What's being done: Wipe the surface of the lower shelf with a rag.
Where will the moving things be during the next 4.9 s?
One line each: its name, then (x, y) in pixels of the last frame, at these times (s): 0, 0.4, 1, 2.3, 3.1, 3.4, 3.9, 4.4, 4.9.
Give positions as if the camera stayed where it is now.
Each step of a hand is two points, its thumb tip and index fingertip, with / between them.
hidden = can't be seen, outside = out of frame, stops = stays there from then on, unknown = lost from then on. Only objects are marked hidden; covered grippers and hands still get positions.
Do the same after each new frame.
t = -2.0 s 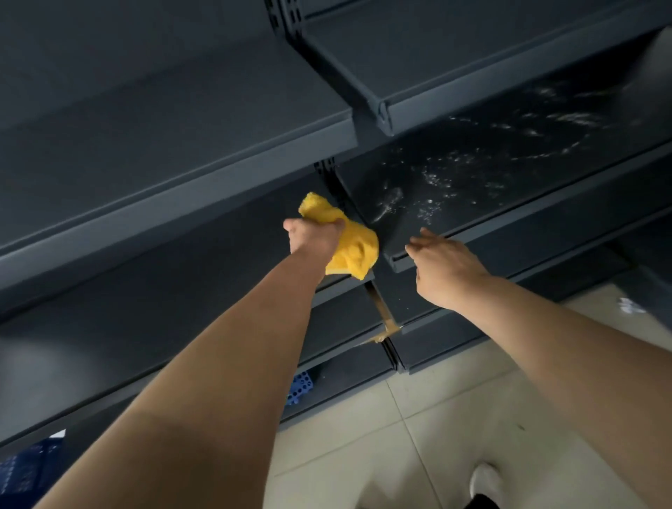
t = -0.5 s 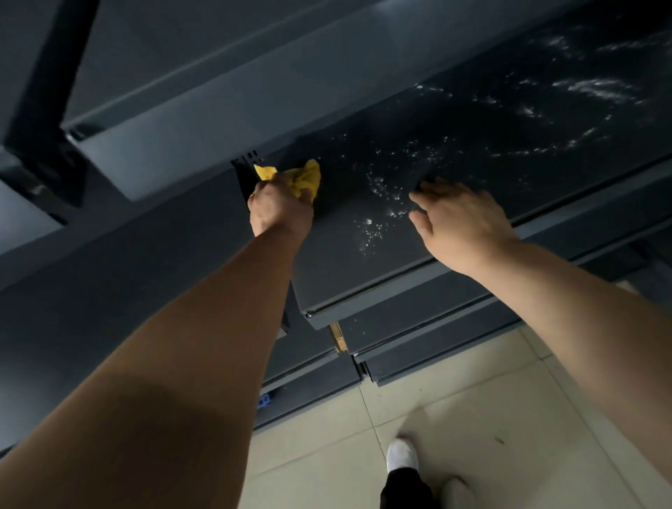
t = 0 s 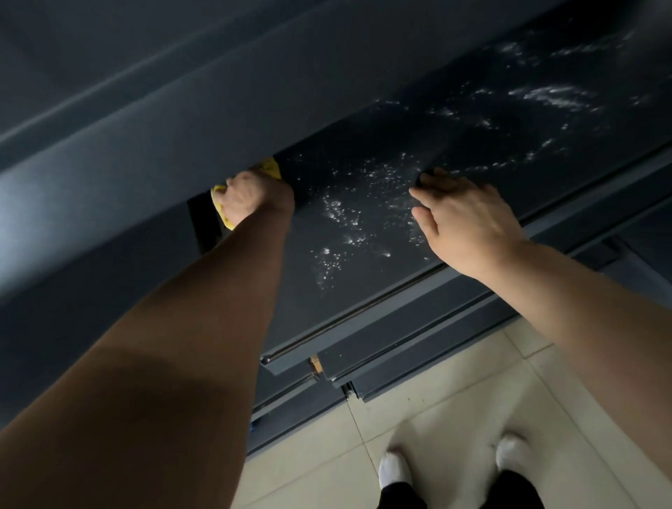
yellow rag: (252, 178) (309, 144) (392, 149) (321, 243) (440, 205) (338, 258) (407, 214) (585, 151) (514, 165)
left hand: (262, 172)/(249, 180) (329, 131)/(316, 149) (403, 163)/(394, 138) (353, 253)/(327, 242) (459, 235)/(442, 221) (360, 278)/(337, 265) (440, 233)/(404, 222) (603, 118)/(560, 127) (547, 167)/(493, 162)
right hand: (418, 205)/(417, 191) (485, 184)/(466, 170) (486, 193)/(470, 173) (526, 203)/(480, 179) (551, 219)/(502, 196) (510, 249)/(471, 213) (567, 212)/(533, 175) (666, 164)/(616, 130) (600, 181)/(557, 162)

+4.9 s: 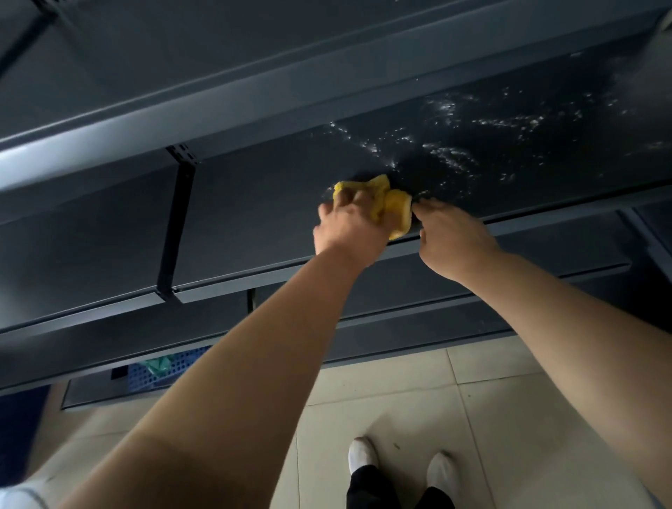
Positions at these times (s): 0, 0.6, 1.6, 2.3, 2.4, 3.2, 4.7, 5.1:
yellow rag: (378, 203) (321, 185) (307, 161) (367, 125) (384, 118) (305, 139) (382, 144) (394, 180)
left hand: (392, 210)/(372, 197) (343, 190)/(312, 180) (276, 188)/(274, 175) (302, 183)/(295, 162) (309, 179)/(306, 160) (290, 175)/(291, 165) (332, 179)/(330, 163) (347, 192)/(338, 178)
right hand: (431, 231)/(413, 209) (426, 218)/(421, 192) (304, 174)/(302, 145) (367, 135)/(372, 110) (383, 132)/(391, 108) (309, 154)/(302, 130) (388, 156)/(387, 132) (403, 196)/(402, 173)

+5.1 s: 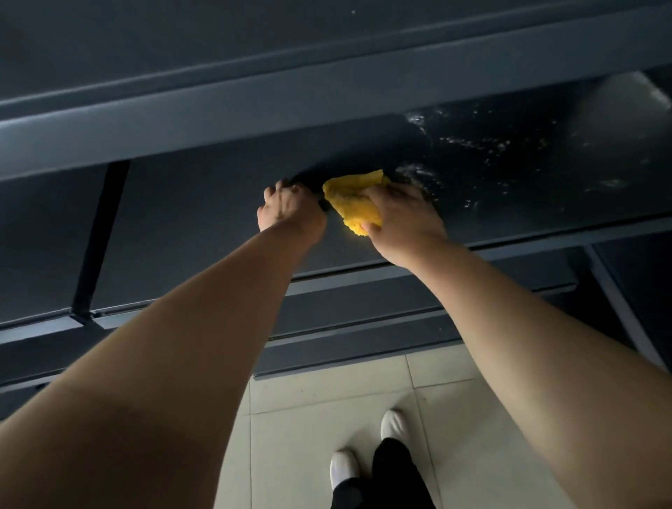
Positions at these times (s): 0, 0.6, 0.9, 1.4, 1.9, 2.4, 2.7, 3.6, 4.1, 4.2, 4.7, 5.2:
yellow rag: (355, 198) (391, 222) (413, 210) (442, 169) (522, 155) (491, 190) (409, 193) (438, 109) (514, 128) (518, 138) (504, 197) (459, 183)
left hand: (304, 208)/(295, 190) (345, 208)/(349, 192) (462, 244)/(418, 200) (477, 181)/(433, 170) (542, 170)/(524, 148) (497, 213)/(486, 181) (426, 216)/(401, 190) (453, 116)/(443, 121) (532, 137)/(520, 114) (534, 152)/(522, 125) (511, 198)/(481, 161) (409, 167)/(408, 157)
right hand: (364, 218)/(364, 191) (409, 268)/(417, 182) (512, 257)/(501, 196) (579, 241)/(551, 199) (602, 232)/(562, 208) (582, 249)/(568, 202) (555, 248)/(552, 208) (571, 181)/(550, 173) (572, 182)/(551, 160) (578, 189)/(559, 163) (544, 209)/(531, 189) (525, 206)/(514, 208)

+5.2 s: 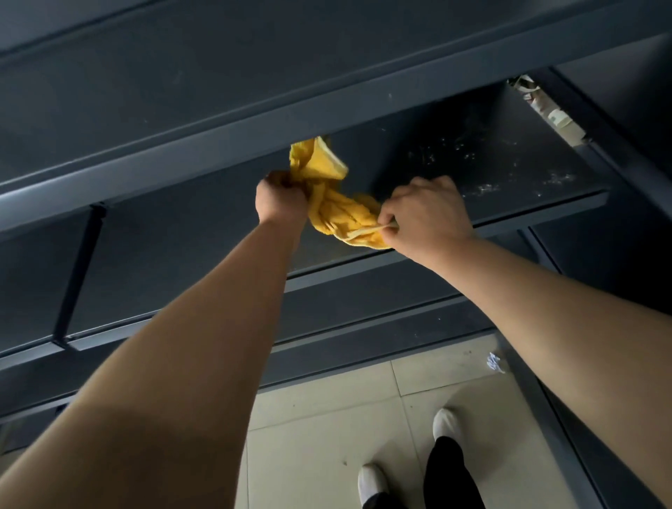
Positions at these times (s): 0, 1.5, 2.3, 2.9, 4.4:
yellow rag: (336, 205) (418, 181) (360, 196) (285, 208) (500, 104)
left hand: (297, 197)/(301, 187) (428, 187)/(432, 150) (380, 223)/(370, 193) (301, 230)/(273, 203) (522, 125)/(515, 100)
right hand: (382, 219)/(381, 221) (499, 208)/(482, 196) (435, 224)/(415, 214) (373, 233)/(354, 218) (572, 167)/(581, 135)

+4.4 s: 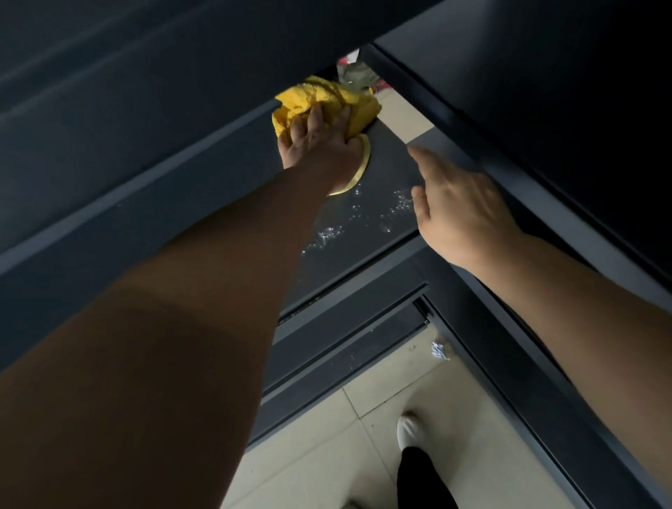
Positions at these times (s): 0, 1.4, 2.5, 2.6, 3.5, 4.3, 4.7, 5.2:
yellow rag: (326, 112) (220, 252) (316, 244) (350, 228) (331, 114) (143, 209) (81, 268) (127, 377)
left hand: (356, 134)/(343, 102) (239, 291)/(232, 250) (346, 287)/(348, 243) (382, 269)/(385, 228) (340, 122)/(328, 101) (158, 216)/(140, 205) (106, 277)/(90, 272) (120, 361)/(141, 346)
right hand: (415, 185)/(415, 141) (345, 311)/(340, 279) (413, 302)/(406, 264) (436, 291)/(427, 259) (394, 193)/(374, 165) (235, 274)/(216, 253) (238, 292)/(217, 268) (225, 335)/(202, 302)

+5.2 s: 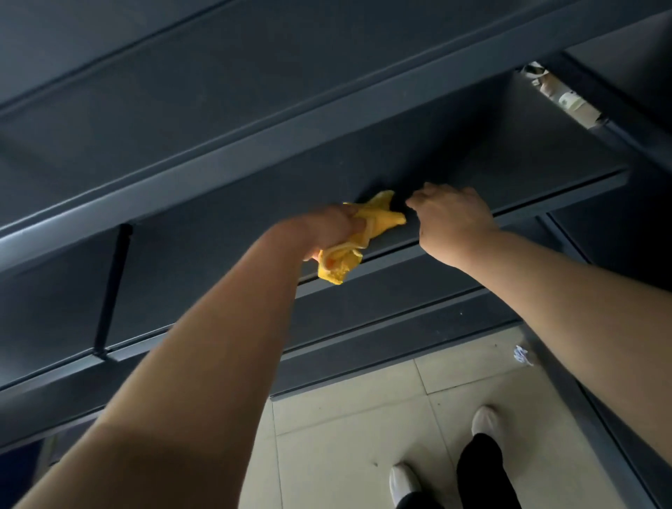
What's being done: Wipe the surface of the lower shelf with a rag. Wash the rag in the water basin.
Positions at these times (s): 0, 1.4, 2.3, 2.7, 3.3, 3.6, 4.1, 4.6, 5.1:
yellow rag: (355, 236) (386, 152) (538, 176) (440, 249) (289, 355) (285, 337) (305, 483) outside outside
left hand: (363, 220)/(362, 222) (397, 153)/(394, 138) (506, 184)/(537, 176) (415, 247)/(444, 242) (281, 332)/(291, 330) (267, 321)/(277, 316) (293, 440)/(289, 428) outside outside
right hand: (432, 219)/(412, 199) (516, 198)/(497, 184) (605, 203)/(593, 185) (526, 243)/(511, 223) (428, 294)/(409, 273) (381, 320)/(364, 301) (354, 474)/(323, 386) outside/(384, 498) outside

